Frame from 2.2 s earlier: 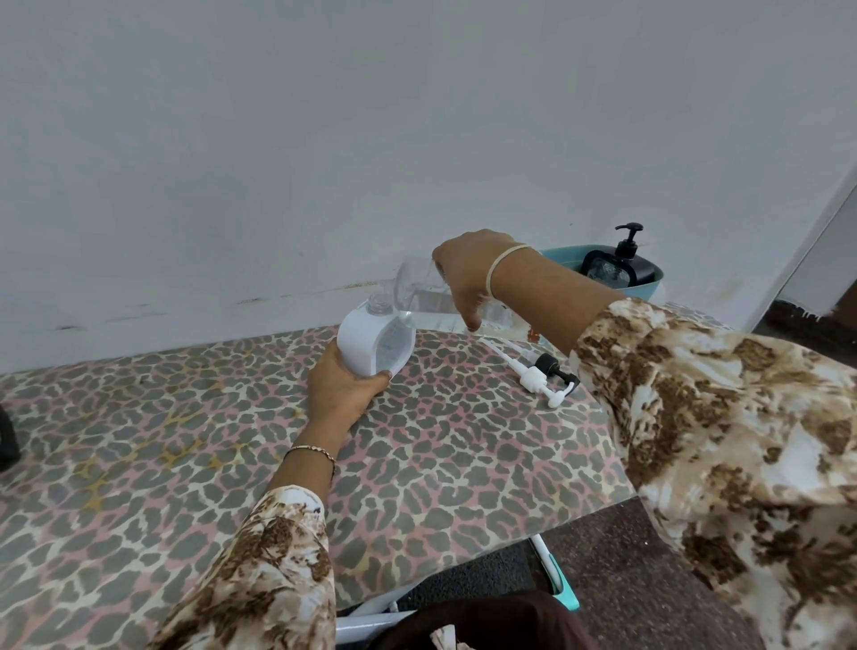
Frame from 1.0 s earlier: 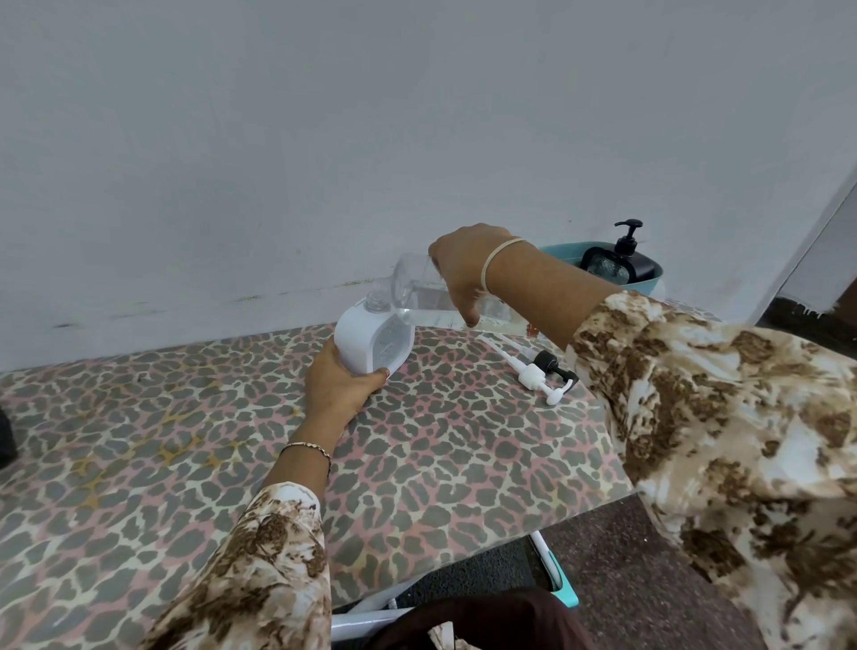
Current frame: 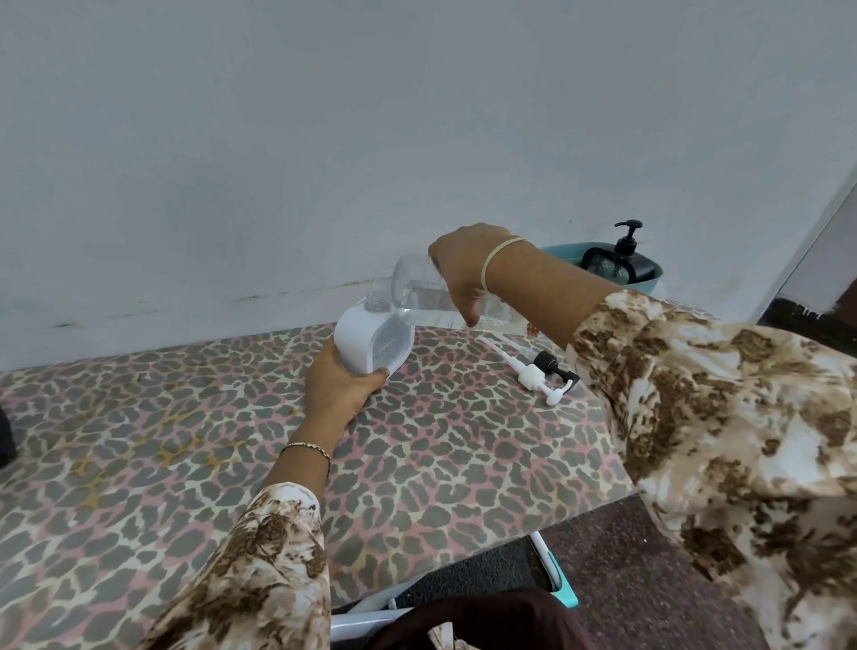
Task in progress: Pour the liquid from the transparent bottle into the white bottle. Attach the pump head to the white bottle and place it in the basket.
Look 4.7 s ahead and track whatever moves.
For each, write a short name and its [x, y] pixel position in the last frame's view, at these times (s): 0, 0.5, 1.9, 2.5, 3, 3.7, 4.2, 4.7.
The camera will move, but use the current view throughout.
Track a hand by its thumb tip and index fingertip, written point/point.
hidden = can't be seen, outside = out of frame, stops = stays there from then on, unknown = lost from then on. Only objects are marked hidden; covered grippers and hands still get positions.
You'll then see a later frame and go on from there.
transparent plastic bottle: [461, 295] [463, 330] [461, 313] [452, 318] stops
white square bottle: [374, 336] [372, 336] [379, 346] [379, 352] stops
white pump head: [532, 378] [532, 378] [532, 378] [545, 390] [595, 375] [465, 237] [369, 258] [357, 305]
left hand: [389, 373]/[352, 340] [389, 372]/[352, 339] [380, 370]/[354, 340] [378, 376]/[354, 343] [379, 375]/[352, 343] [379, 374]/[348, 341] [378, 374]/[351, 340] [376, 369]/[339, 328]
right hand: [473, 326]/[448, 268] [449, 358]/[449, 309] [434, 361]/[489, 294] [519, 387]/[543, 366] [558, 351]/[583, 352] [459, 226]/[475, 223] [385, 253]/[406, 245] [367, 311]/[388, 303]

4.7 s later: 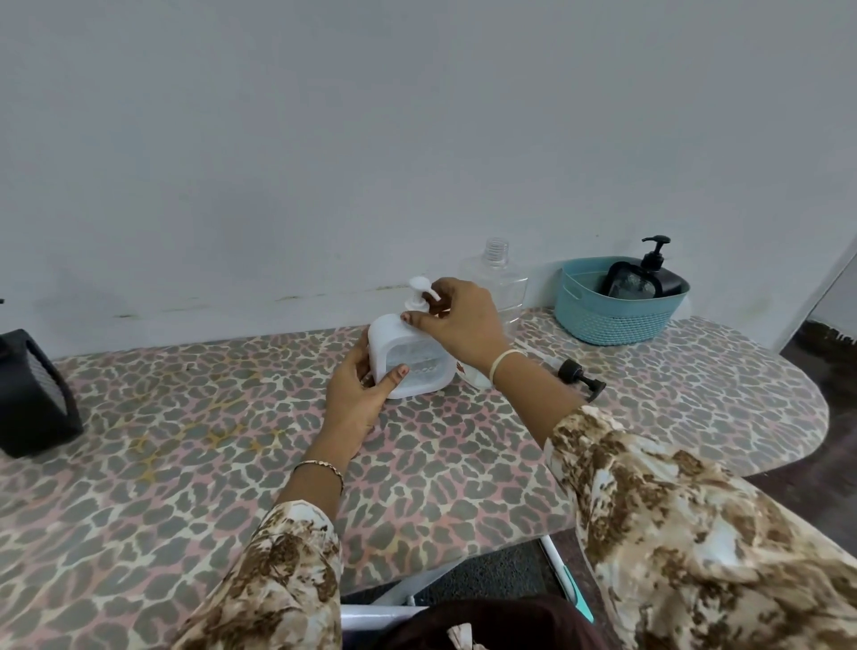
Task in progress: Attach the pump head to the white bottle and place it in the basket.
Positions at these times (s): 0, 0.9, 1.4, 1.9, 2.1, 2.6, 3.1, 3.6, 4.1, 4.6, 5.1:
left hand: [409, 368]/[375, 328] [405, 366]/[381, 334] [401, 372]/[380, 341] [402, 372]/[378, 340] [402, 372]/[378, 340] [403, 373]/[378, 339] [401, 372]/[376, 340] [403, 373]/[379, 340] [402, 373]/[376, 342] stops
right hand: [403, 313]/[423, 306] [411, 318]/[430, 289] [401, 317]/[446, 286] [400, 318]/[417, 292] [401, 318]/[415, 302] [398, 316]/[417, 305] [401, 317]/[415, 304] [397, 314]/[415, 300] [398, 312]/[415, 296] [400, 318]/[419, 290] [404, 314]/[416, 309]

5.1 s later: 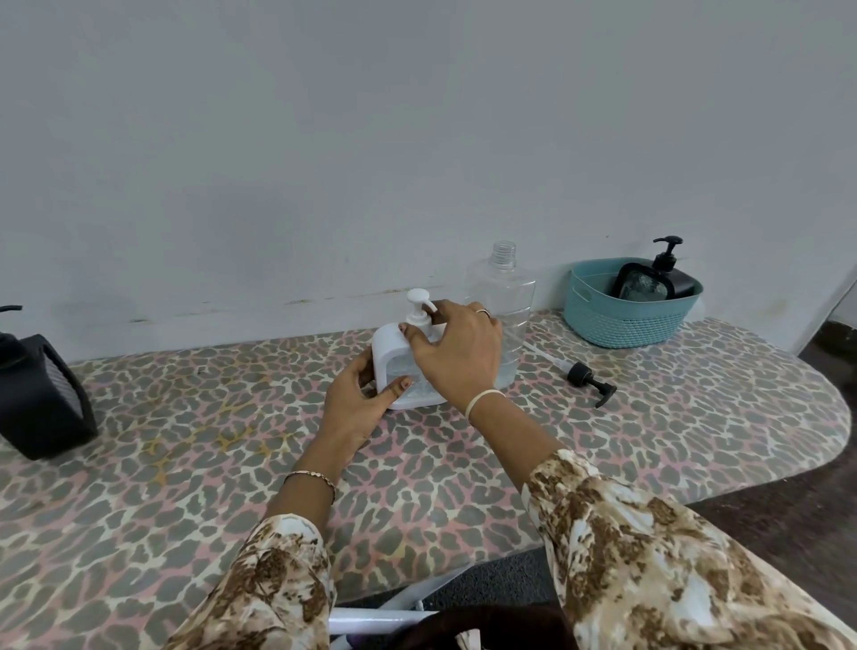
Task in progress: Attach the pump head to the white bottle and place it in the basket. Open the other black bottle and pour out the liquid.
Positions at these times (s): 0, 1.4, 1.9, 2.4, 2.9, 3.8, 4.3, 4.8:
white square bottle: [407, 366] [614, 315] [640, 245] [618, 280] [618, 284] [626, 284] stops
white pump head: [418, 310] [623, 243] [664, 192] [631, 247] [633, 260] stops
left hand: [412, 379]/[381, 349] [603, 316]/[587, 287] [624, 308]/[597, 278] [609, 318]/[597, 275] [605, 321]/[594, 276] [628, 322]/[624, 277] [534, 360]/[538, 339] [311, 366]/[288, 332]
right hand: [411, 318]/[423, 313] [623, 291]/[620, 264] [644, 220]/[664, 205] [619, 272]/[638, 256] [623, 284]/[644, 274] [629, 273]/[643, 275] [541, 339]/[548, 343] [406, 389]/[408, 386]

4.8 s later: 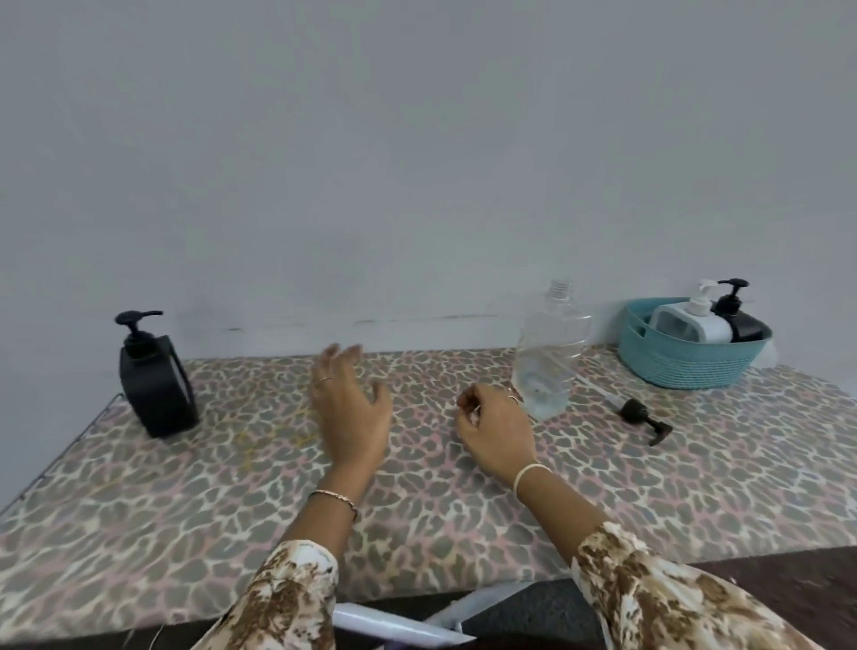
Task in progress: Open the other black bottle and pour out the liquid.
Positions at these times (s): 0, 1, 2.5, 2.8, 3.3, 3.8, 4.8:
black square bottle: [159, 387] [179, 366] [444, 380] stops
black pump head with black stem: [137, 334] [167, 324] [450, 330] stops
left hand: [378, 380]/[361, 348] [203, 365]/[149, 361] [445, 388]/[414, 339] [443, 389]/[416, 341] [446, 388]/[415, 342] [445, 389]/[415, 344] [443, 393]/[412, 349]
right hand: [461, 409]/[462, 406] [442, 404]/[443, 394] [440, 350]/[462, 332] [428, 340]/[455, 335] [432, 336]/[450, 328] [438, 348]/[444, 332] [441, 337]/[447, 325]

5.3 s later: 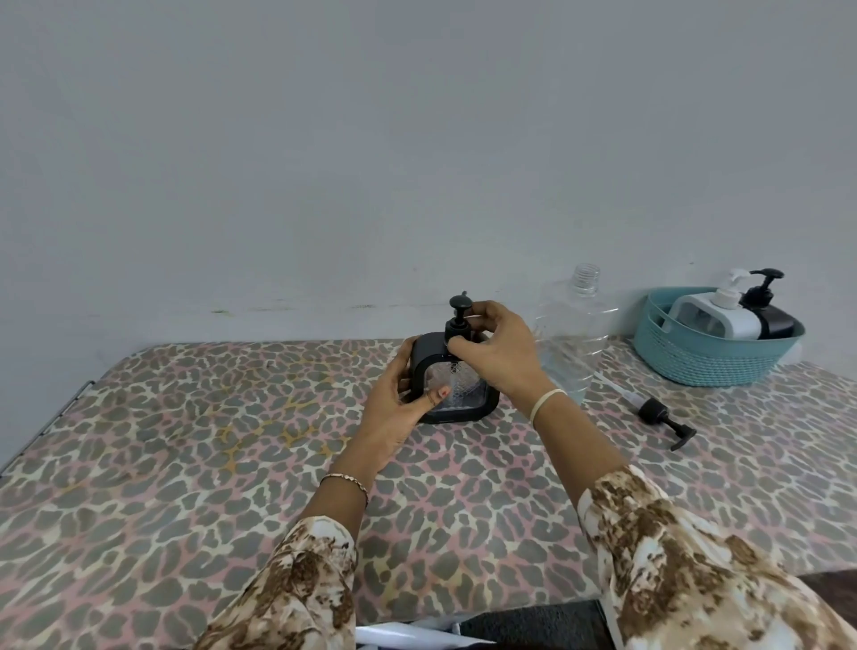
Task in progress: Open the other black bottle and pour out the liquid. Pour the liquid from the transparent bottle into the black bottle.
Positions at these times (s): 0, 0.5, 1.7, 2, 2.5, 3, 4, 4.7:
transparent plastic bottle: [572, 336] [572, 336] [572, 336] [572, 336] [572, 336] [568, 342] [512, 340] [517, 337]
black square bottle: [454, 378] [453, 378] [441, 377] [439, 377] [438, 374] [426, 367] stops
black pump head with black stem: [459, 320] [457, 319] [610, 379] [607, 429] [595, 442] stops
left hand: [448, 388]/[414, 338] [450, 388]/[414, 339] [449, 396]/[417, 366] [449, 400]/[416, 374] [447, 397]/[409, 371] [438, 392]/[395, 369] [438, 394]/[403, 367] [440, 393]/[404, 363]
right hand: [450, 338]/[458, 314] [435, 328]/[464, 310] [597, 379]/[615, 367] [591, 441]/[606, 420] [571, 402]/[615, 365] [532, 342]/[575, 315] [519, 353]/[498, 309] [520, 350]/[498, 309]

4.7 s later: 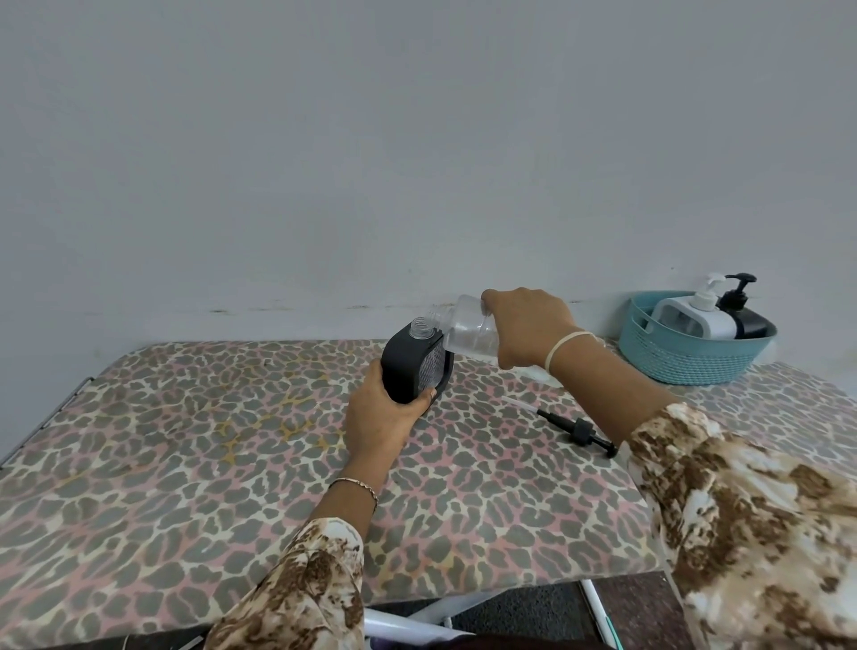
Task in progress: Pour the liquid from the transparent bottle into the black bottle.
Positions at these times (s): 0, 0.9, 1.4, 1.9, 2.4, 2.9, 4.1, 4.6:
transparent plastic bottle: [506, 334] [521, 327] [520, 325] stops
right hand: [509, 346]/[488, 308] [510, 320]/[484, 298] [511, 318]/[488, 297] [512, 314]/[489, 293] [511, 310]/[490, 292] [504, 302]/[486, 289] stops

